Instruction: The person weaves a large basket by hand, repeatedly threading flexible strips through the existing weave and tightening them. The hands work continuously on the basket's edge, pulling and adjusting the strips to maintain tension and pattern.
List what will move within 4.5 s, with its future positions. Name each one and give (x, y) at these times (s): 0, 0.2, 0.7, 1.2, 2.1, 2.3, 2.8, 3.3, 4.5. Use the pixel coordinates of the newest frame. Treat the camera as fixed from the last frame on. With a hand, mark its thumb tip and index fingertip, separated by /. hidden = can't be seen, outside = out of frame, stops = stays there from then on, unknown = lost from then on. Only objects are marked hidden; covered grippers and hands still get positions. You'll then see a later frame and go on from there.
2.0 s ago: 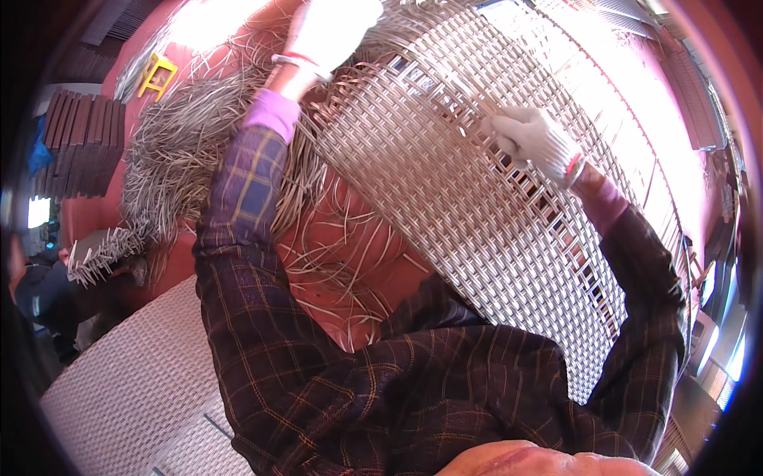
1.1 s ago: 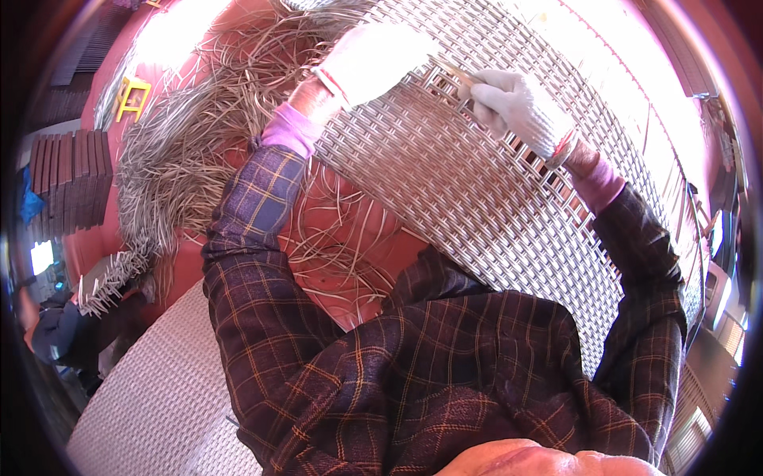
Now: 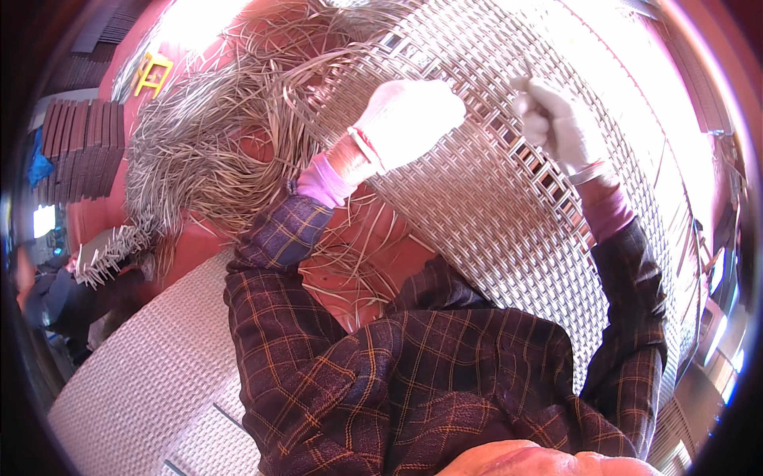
flat beige wicker strip: (527, 69) (534, 49) (476, 121) (477, 127) (468, 123) (481, 123) (469, 125) (469, 122) (447, 126)
left hand: (442, 124)/(456, 115) (457, 135)/(462, 131) (454, 109)/(458, 102) (444, 113)/(461, 101) (443, 114)/(460, 102) (453, 122)/(467, 114) (441, 108)/(450, 104) (434, 114)/(434, 112) (427, 137)/(435, 125)
right hand: (535, 82)/(513, 85) (548, 71)/(534, 80) (481, 113)/(474, 138) (482, 119)/(473, 141) (479, 132)/(471, 156) (477, 132)/(468, 154) (479, 127)/(473, 145) (493, 134)/(483, 129) (456, 131)/(444, 135)

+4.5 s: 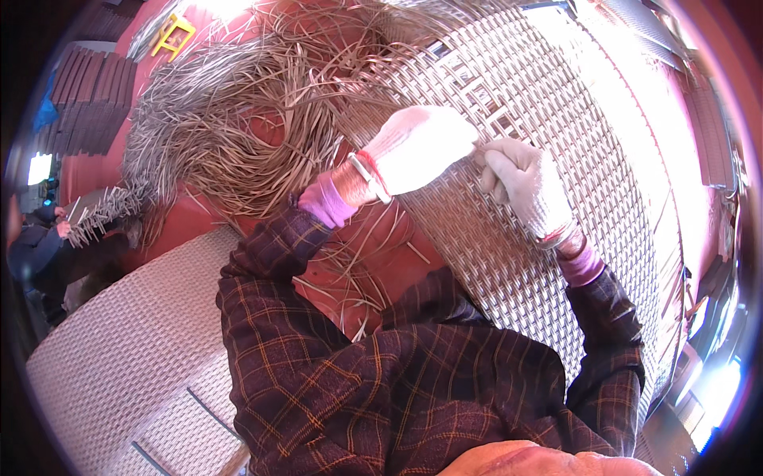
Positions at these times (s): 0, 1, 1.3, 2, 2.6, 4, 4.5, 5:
flat beige wicker strip: (479, 145) (429, 47) (426, 38) (430, 50) (429, 51) (428, 50) (433, 46) (432, 40)
left hand: (458, 152)/(467, 142) (409, 40)/(410, 37) (412, 34)/(415, 32) (413, 42)/(418, 39) (419, 36)/(423, 34) (409, 34)/(412, 32) (412, 37)/(415, 35) (423, 32)/(421, 29)
right hand: (488, 152)/(474, 153) (441, 64)/(431, 55) (440, 69)/(433, 57) (438, 80)/(435, 64) (442, 85)/(430, 77) (439, 58)/(428, 51) (439, 54)/(440, 64) (428, 47)/(432, 55)

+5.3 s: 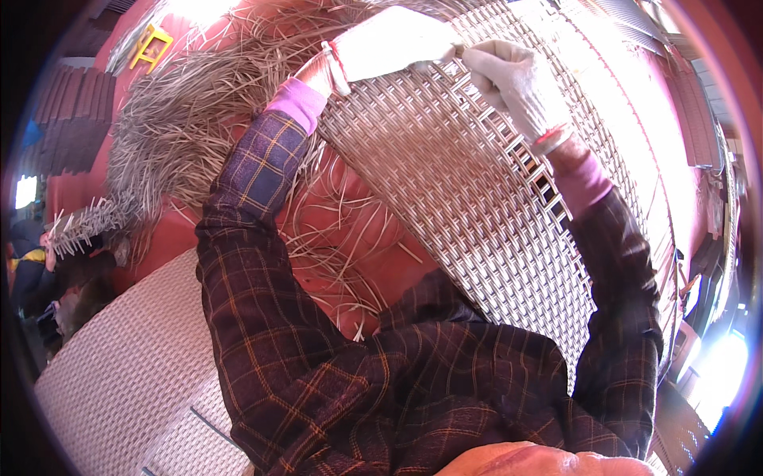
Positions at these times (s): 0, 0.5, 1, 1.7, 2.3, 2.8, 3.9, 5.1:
flat beige wicker strip: (459, 49) (452, 77) (446, 60) (493, 98) (468, 94) (470, 88) (492, 116) (519, 160)
left hand: (441, 49)/(438, 49) (438, 62)/(435, 62) (435, 50)/(432, 45) (475, 86)/(481, 77) (451, 85)/(441, 84) (454, 85)/(458, 76) (482, 113)/(473, 102) (503, 152)/(501, 140)
right hand: (468, 59)/(461, 59) (459, 80)/(447, 87) (444, 70)/(440, 78) (511, 114)/(498, 103) (477, 113)/(465, 109) (484, 97)/(479, 108) (494, 131)/(494, 133) (531, 180)/(519, 167)

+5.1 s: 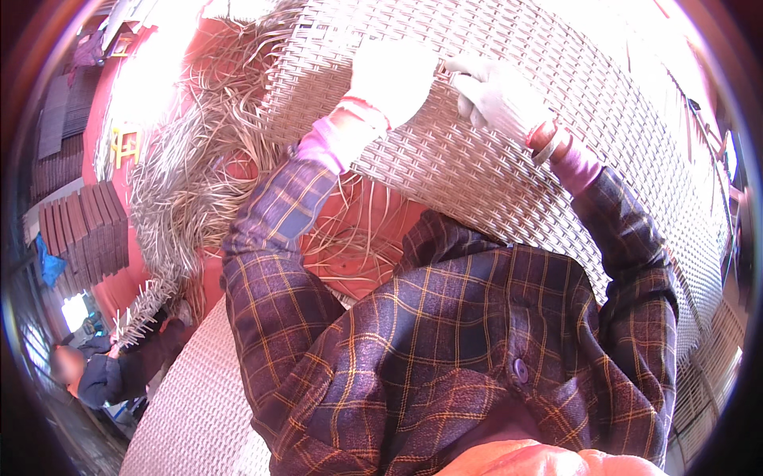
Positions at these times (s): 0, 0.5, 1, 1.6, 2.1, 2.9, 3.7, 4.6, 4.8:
flat beige wicker strip: (442, 68) (438, 56) (434, 64) (489, 83) (491, 88) (489, 89) (494, 81) (479, 78) (479, 78)
left hand: (424, 69)/(418, 60) (426, 60)/(421, 58) (402, 75)/(404, 58) (345, 54)/(349, 42) (354, 59)/(361, 36) (334, 55)/(343, 41) (472, 88)/(485, 75) (462, 76)/(457, 73) (468, 80)/(468, 72)
right hand: (459, 78)/(447, 74) (446, 74)/(443, 75) (461, 66)/(457, 69) (527, 98)/(519, 104) (520, 102)/(513, 110) (518, 101)/(511, 112) (506, 87)/(498, 90) (483, 90)/(476, 93) (481, 88)/(479, 93)

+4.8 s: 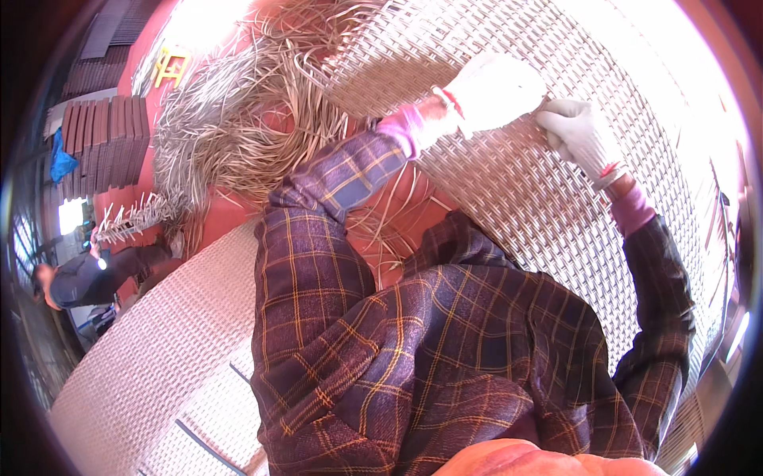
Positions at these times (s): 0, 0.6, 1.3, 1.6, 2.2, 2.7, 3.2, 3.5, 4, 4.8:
flat beige wicker strip: (542, 105) (556, 114) (562, 131) (555, 129) (561, 130) (556, 129) (601, 179) (555, 145) (554, 140) (557, 136)
left hand: (532, 102)/(534, 95) (534, 103)/(537, 92) (546, 117)/(561, 110) (550, 133)/(560, 121) (551, 132)/(556, 124) (543, 127)/(553, 121) (583, 181)/(596, 176) (540, 116)/(545, 111) (540, 136)/(539, 129) (551, 136)/(551, 127)
right hand: (542, 114)/(537, 118) (577, 125)/(569, 126) (574, 147)/(575, 137) (560, 138)/(560, 139) (565, 144)/(568, 143) (561, 143)/(564, 148) (606, 185)/(600, 192) (579, 166)/(569, 155) (560, 159)/(549, 138) (560, 148)/(555, 157)

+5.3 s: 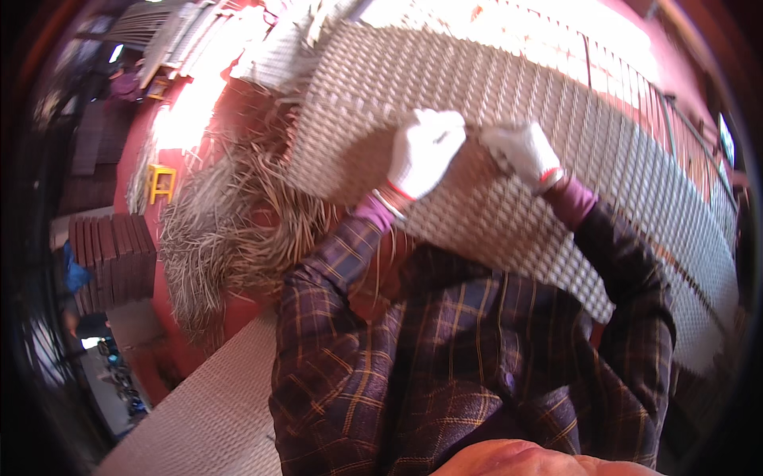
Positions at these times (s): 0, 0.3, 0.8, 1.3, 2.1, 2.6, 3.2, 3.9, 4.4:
flat beige wicker strip: (472, 129) (522, 152) (499, 153) (505, 149) (507, 141) (550, 165) (612, 193) (524, 163) (524, 154)
left hand: (453, 131)/(454, 125) (468, 136)/(478, 121) (477, 147)/(477, 141) (489, 139)/(481, 141) (491, 143)/(498, 136) (537, 169)/(547, 156) (592, 200)/(594, 191) (502, 155)/(502, 149) (512, 158)/(511, 152)
right hand: (496, 140)/(491, 147) (558, 162)/(552, 165) (522, 165)/(511, 154) (514, 157)/(500, 146) (513, 148)/(509, 153) (562, 169)/(556, 169) (617, 189)/(604, 181) (539, 180)/(532, 172) (528, 170)/(522, 171)

